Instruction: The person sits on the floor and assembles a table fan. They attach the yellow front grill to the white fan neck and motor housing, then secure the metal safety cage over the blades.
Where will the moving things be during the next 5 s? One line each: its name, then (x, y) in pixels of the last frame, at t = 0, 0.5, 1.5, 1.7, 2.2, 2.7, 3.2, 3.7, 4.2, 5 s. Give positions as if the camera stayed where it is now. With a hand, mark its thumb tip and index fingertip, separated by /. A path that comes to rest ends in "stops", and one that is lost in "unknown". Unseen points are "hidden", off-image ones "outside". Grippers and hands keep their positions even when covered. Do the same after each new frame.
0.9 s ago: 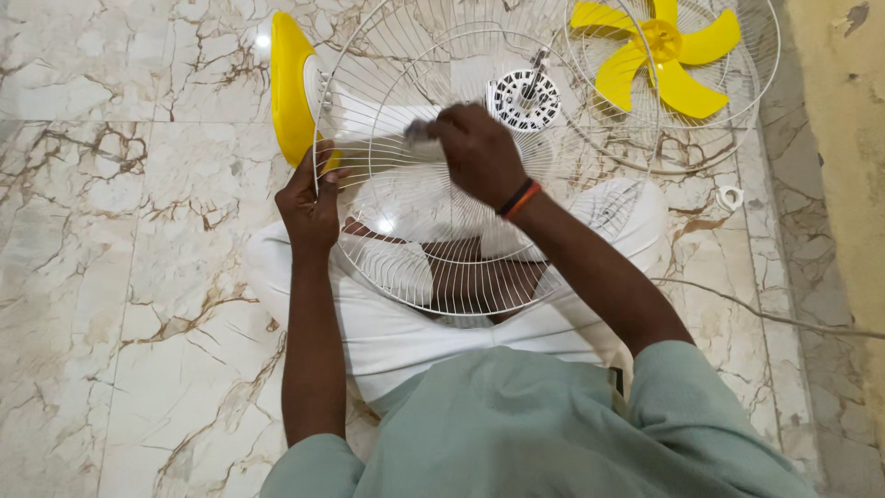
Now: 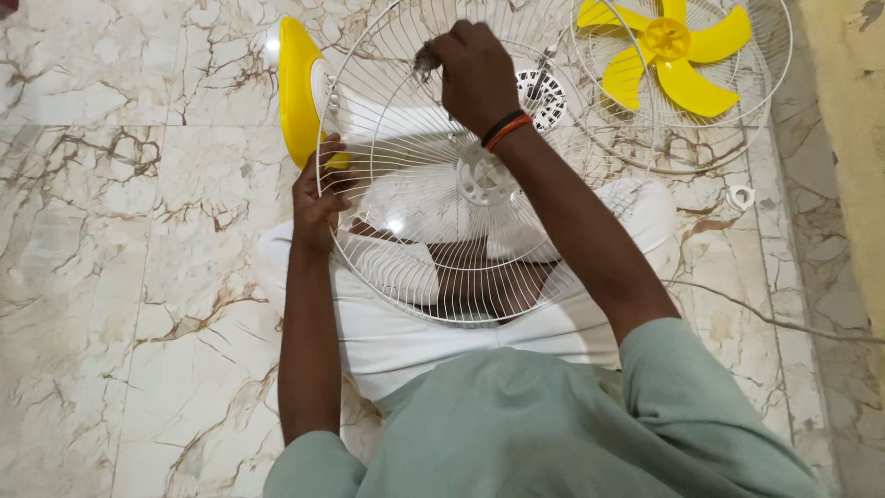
small grey cleaning rag: (427, 58) (406, 172) (394, 182) (405, 201) (388, 144) (452, 97) (427, 228) (509, 193) (505, 93) (567, 177)
right hand: (448, 62)/(429, 55) (438, 164)/(418, 162) (414, 199)/(397, 182) (427, 204)/(411, 198) (399, 167)/(390, 157) (466, 109)/(456, 104) (438, 252)/(431, 243) (529, 200)/(515, 192) (514, 85)/(512, 78) (572, 183)/(571, 171)

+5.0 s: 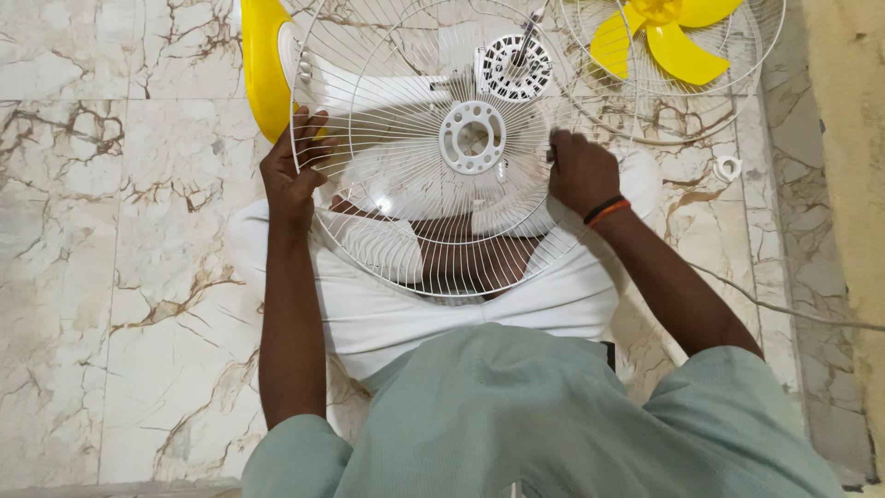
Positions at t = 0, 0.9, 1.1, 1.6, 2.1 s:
small grey cleaning rag: (550, 154) (490, 118) (489, 177) (467, 142) (476, 149)
right hand: (556, 159)/(555, 146) (507, 130)/(500, 111) (507, 172)/(499, 159) (477, 148)/(473, 132) (489, 152)/(485, 138)

